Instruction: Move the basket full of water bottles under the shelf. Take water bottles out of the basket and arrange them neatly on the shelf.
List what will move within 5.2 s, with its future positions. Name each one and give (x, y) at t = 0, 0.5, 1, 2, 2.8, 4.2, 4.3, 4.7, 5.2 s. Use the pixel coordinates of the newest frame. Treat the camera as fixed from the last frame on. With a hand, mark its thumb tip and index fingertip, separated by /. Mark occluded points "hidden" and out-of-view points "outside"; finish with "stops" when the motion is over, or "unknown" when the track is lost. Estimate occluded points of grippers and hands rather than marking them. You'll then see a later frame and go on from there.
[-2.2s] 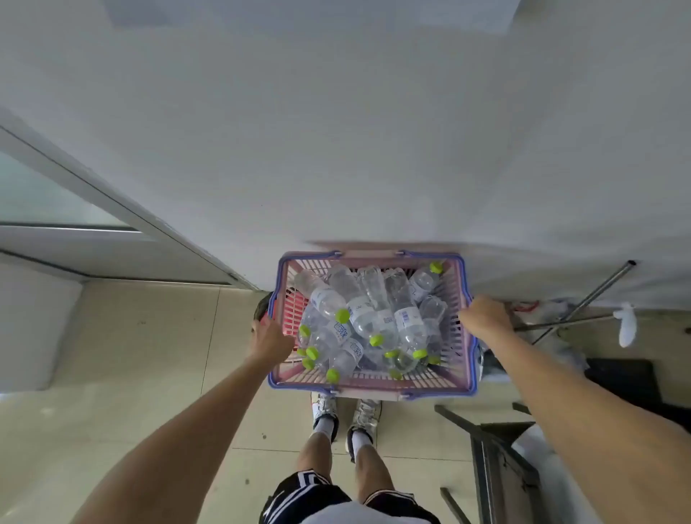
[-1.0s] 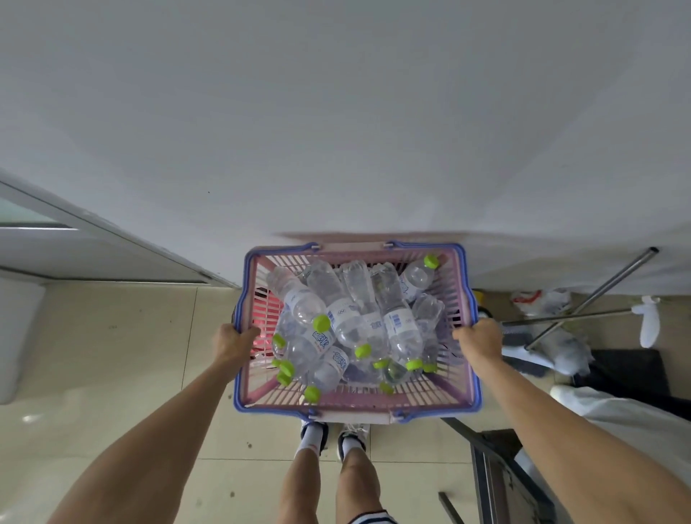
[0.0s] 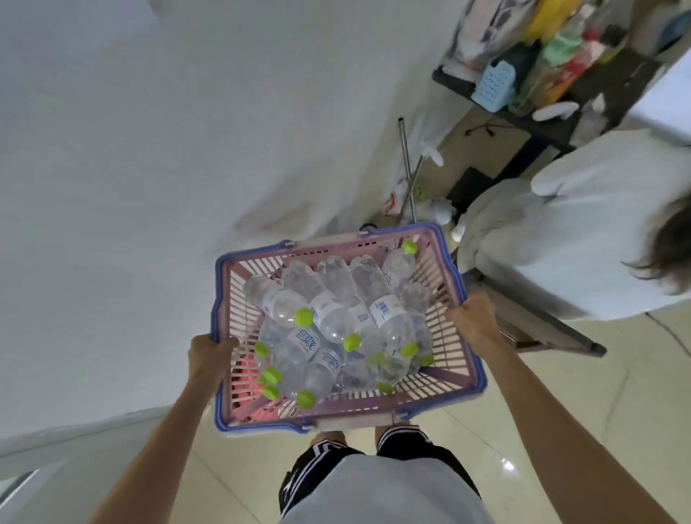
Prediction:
pink shopping basket with blue handles: (345, 328) (494, 459) outside outside outside outside outside outside outside
left hand: (236, 350)/(231, 358) (412, 368)/(395, 369) outside outside outside outside outside outside outside
right hand: (450, 316)/(454, 321) outside outside outside outside outside outside outside outside

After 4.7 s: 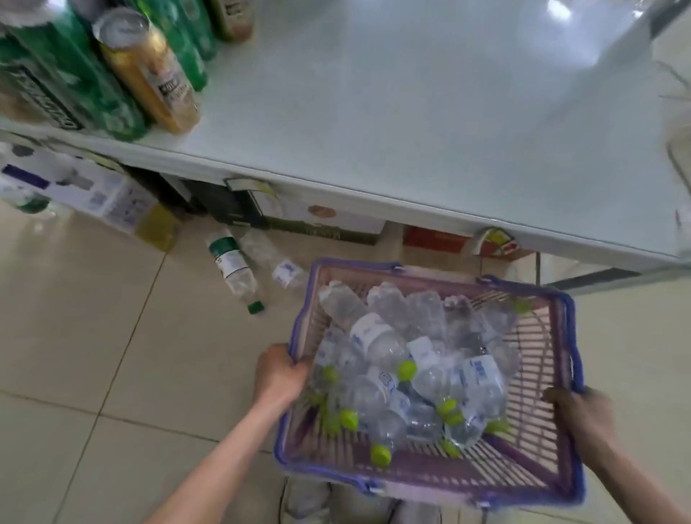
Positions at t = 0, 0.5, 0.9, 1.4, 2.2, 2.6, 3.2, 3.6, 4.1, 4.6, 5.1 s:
pink shopping basket with blue handles: (432, 384) (431, 312) (437, 315) (445, 321) stops
clear water bottle with lime cap: (367, 330) (367, 330) (367, 330) (383, 259) (393, 259) (394, 263) outside outside (412, 12) (411, 23) outside
clear water bottle with lime cap: (421, 354) (421, 354) (421, 354) (421, 354) (421, 354) (421, 354) (421, 354) (404, 300) (403, 299) (436, 277) outside
left hand: (310, 361)/(299, 375) (323, 282)/(316, 286) (319, 288)/(298, 289) (374, 280)/(395, 238) (376, 284)/(395, 256) (395, 281)/(405, 258) outside (452, 22)/outside (432, 88)/(396, 53) (426, 111)/(401, 59) (416, 30)/outside
right hand: (546, 403)/(552, 411) (539, 335)/(541, 335) (545, 328)/(558, 336) (508, 307)/(495, 288) (438, 294)/(395, 269) (437, 286)/(397, 258) (440, 283)/(391, 270) (418, 293)/(382, 272) (413, 299)/(383, 268) (433, 307)/(427, 278) (482, 19)/outside

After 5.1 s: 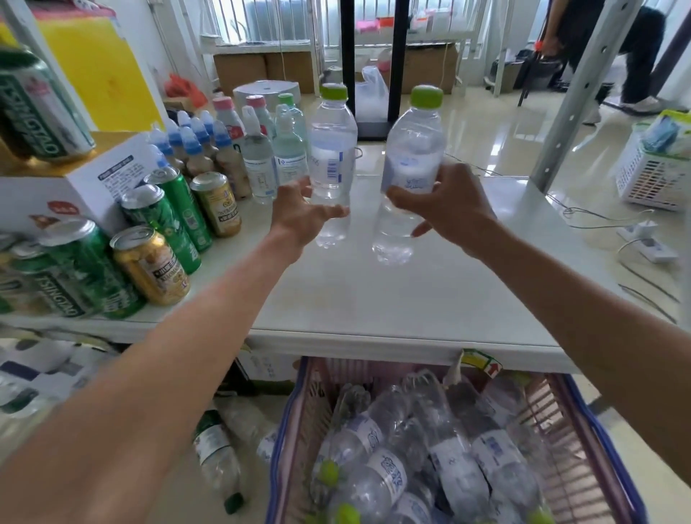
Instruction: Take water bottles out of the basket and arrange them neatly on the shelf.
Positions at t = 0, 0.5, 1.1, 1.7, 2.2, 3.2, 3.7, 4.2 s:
clear water bottle with lime cap: (331, 165) (322, 180) stops
clear water bottle with lime cap: (408, 175) (367, 181) stops
clear water bottle with lime cap: (380, 475) (380, 475) (380, 475) (380, 475) (390, 496) (398, 359) (433, 199) (425, 201)
clear water bottle with lime cap: (497, 452) (497, 452) (497, 452) (497, 452) (501, 479) (551, 263) (506, 217) (478, 206)
left hand: (351, 210)/(329, 185) (341, 220)/(326, 199) (326, 224)/(303, 216) (356, 453)/(424, 463) (357, 494)/(420, 496) (394, 372)/(407, 349) (458, 211)/(442, 201) (435, 257)/(401, 201)
right hand: (386, 195)/(398, 182) (348, 190)/(363, 182) (408, 252)/(408, 228) (516, 437)/(459, 423) (516, 461)/(457, 432) (522, 253)/(535, 298) (485, 217)/(492, 228) (450, 283)/(468, 240)

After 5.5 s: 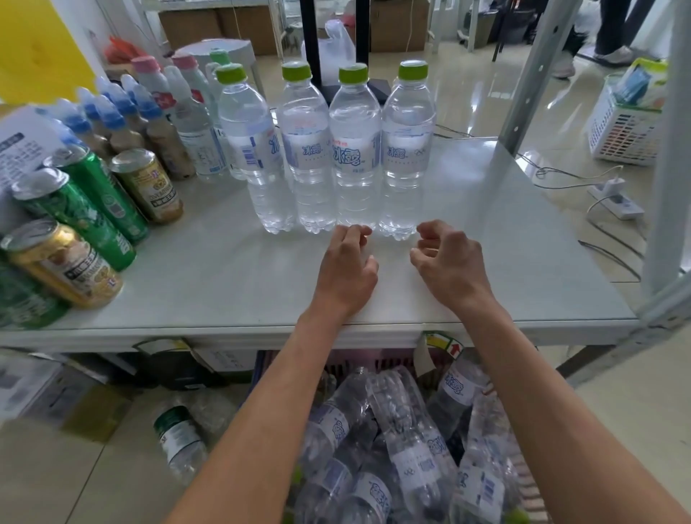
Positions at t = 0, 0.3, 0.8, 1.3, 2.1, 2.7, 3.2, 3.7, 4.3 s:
clear water bottle with lime cap: (329, 421) (329, 421) (329, 421) (325, 439) (349, 427) (331, 438) (395, 369) (445, 179) (468, 167)
clear water bottle with lime cap: (408, 445) (408, 445) (408, 445) (399, 459) (403, 437) (448, 495) (553, 245) (532, 188) (532, 179)
left hand: (368, 255)/(367, 227) (372, 265)/(385, 269) (345, 400)/(354, 397) (347, 462)/(353, 424) (325, 440)/(372, 415) (310, 461)/(354, 418) (389, 427)/(395, 381) (484, 214)/(454, 200) (467, 234)/(445, 188)
right hand: (415, 247)/(418, 227) (405, 290)/(401, 291) (433, 429)/(374, 429) (432, 444)/(376, 423) (416, 429)/(370, 407) (443, 510)/(404, 432) (546, 259)/(534, 268) (502, 191)/(521, 210) (498, 229)/(510, 207)

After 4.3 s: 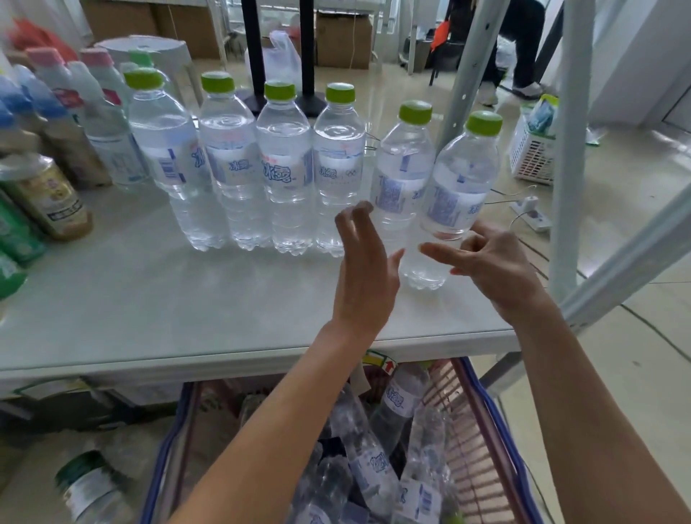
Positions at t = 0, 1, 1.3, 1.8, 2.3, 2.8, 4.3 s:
clear water bottle with lime cap: (399, 186) (390, 173) stops
clear water bottle with lime cap: (452, 201) (442, 182) stops
clear water bottle with lime cap: (322, 499) (322, 499) (322, 499) (322, 499) outside (314, 514) (181, 210)
clear water bottle with lime cap: (421, 481) (421, 481) (421, 481) (421, 481) (417, 500) (383, 482) (250, 211)
left hand: (398, 251)/(375, 207) (372, 277)/(388, 237) (370, 276)/(386, 256) (325, 412)/(331, 431) (279, 504)/(351, 514) (292, 515)/(346, 491) (214, 232)/(188, 206)
right hand: (425, 247)/(436, 225) (407, 247)/(431, 245) (407, 247)/(431, 244) (393, 321)/(403, 319) (427, 479)/(395, 469) (429, 492)/(390, 473) (220, 260)/(257, 217)

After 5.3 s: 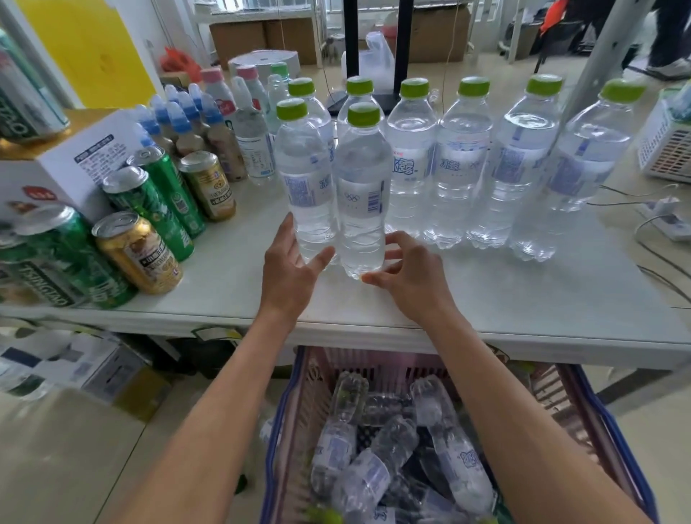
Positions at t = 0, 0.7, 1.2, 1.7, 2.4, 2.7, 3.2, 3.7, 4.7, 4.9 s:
clear water bottle with lime cap: (363, 192) (361, 180) stops
clear water bottle with lime cap: (369, 470) (369, 470) (369, 470) (369, 470) (407, 501) (416, 471) (452, 299) (429, 204) (409, 185) (409, 185)
clear water bottle with lime cap: (453, 448) (453, 448) (453, 448) (453, 448) (473, 465) (468, 403) (534, 212) (527, 201) (474, 184) (470, 184)
left hand: (339, 253)/(304, 211) (337, 259)/(313, 231) (414, 367)/(387, 382) (371, 463)/(407, 475) (369, 475)/(404, 451) (398, 451)/(428, 405) (422, 337)/(436, 294) (450, 231)/(429, 207) (421, 267)/(398, 261) (417, 266)/(400, 262)
right hand: (364, 277)/(379, 242) (371, 268)/(374, 240) (455, 421)/(435, 422) (443, 433)/(417, 424) (476, 473)/(438, 429) (446, 454)/(443, 412) (471, 255)/(480, 230) (475, 218)/(494, 202) (440, 276)/(457, 251) (436, 273)/(459, 252)

